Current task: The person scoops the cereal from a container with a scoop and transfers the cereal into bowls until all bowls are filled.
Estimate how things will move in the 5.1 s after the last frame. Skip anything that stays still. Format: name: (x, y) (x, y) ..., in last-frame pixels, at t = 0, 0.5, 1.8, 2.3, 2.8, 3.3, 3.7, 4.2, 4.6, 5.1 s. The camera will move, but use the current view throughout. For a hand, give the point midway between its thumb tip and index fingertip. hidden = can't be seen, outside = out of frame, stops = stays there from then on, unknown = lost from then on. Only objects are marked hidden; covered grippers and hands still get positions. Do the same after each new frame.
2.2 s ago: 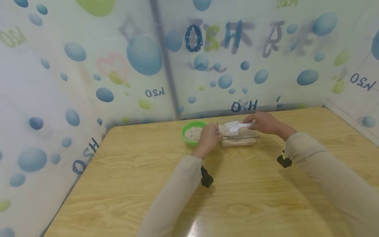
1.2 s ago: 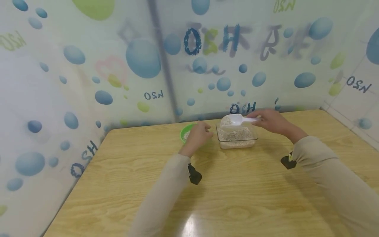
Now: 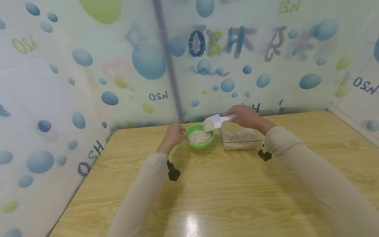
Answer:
white plastic scoop: (216, 121) (213, 121) (226, 117) (245, 125) (255, 127) (253, 129) (247, 132) (242, 133) (238, 132) (240, 129)
left hand: (183, 133) (183, 134) (190, 129) (220, 132) (219, 139) (220, 135) (220, 134) (221, 139) (218, 137) (220, 138)
right hand: (224, 118) (221, 117) (235, 111) (253, 117) (261, 118) (257, 120) (252, 125) (246, 131) (244, 130) (248, 129)

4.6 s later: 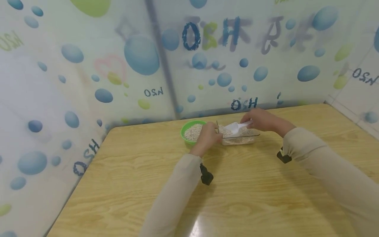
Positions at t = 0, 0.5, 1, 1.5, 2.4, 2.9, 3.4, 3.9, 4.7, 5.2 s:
white plastic scoop: (235, 128) (237, 125) (241, 122) (236, 117) (213, 121) (211, 123) (209, 123) (207, 124) (212, 117) (224, 115)
left hand: (214, 133) (217, 135) (216, 133) (198, 126) (179, 131) (180, 131) (180, 131) (180, 131) (180, 131) (179, 128)
right hand: (241, 126) (245, 125) (250, 121) (244, 117) (221, 118) (217, 118) (214, 117) (212, 115) (220, 108) (234, 108)

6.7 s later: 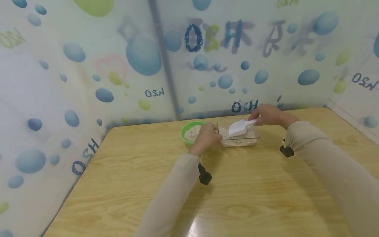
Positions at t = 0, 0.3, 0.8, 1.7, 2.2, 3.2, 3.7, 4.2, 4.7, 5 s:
white plastic scoop: (240, 128) (238, 127) (231, 127) (235, 130) (235, 128) (239, 119) (224, 117) (208, 120) (200, 124) (198, 124)
left hand: (212, 134) (212, 134) (215, 136) (217, 136) (214, 135) (213, 129) (189, 125) (178, 130) stops
right hand: (248, 122) (246, 121) (238, 119) (241, 125) (242, 124) (248, 118) (235, 115) (217, 117) (206, 119) (203, 118)

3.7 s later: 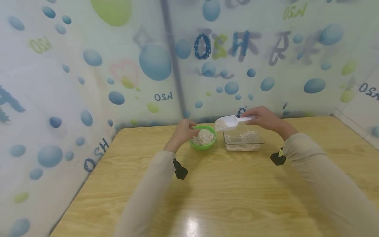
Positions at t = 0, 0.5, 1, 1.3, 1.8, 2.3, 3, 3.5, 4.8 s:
white plastic scoop: (230, 122) (214, 124) (206, 127) (205, 127) (211, 124) (221, 120) (245, 121) (255, 129) (246, 136)
left hand: (196, 128) (185, 133) (186, 135) (186, 135) (187, 136) (186, 136) (207, 134) (222, 137) (222, 138)
right hand: (240, 120) (223, 121) (213, 123) (209, 121) (214, 118) (224, 115) (247, 115) (258, 123) (252, 133)

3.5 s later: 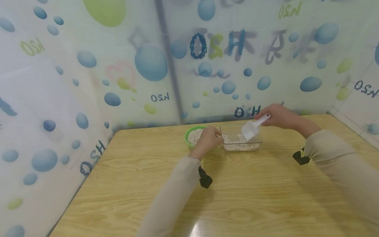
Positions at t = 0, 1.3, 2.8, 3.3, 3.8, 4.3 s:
white plastic scoop: (252, 128) (244, 136) (234, 130) (239, 128) (233, 123) (215, 125)
left hand: (220, 137) (220, 138) (217, 141) (217, 142) (201, 132) (182, 132)
right hand: (255, 122) (249, 132) (241, 127) (247, 125) (242, 120) (224, 122)

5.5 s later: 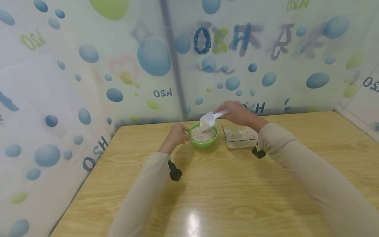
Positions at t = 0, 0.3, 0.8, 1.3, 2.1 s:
white plastic scoop: (210, 119) (213, 119) (217, 116) (236, 111) (248, 131)
right hand: (215, 115) (219, 114) (223, 111) (245, 107) (256, 127)

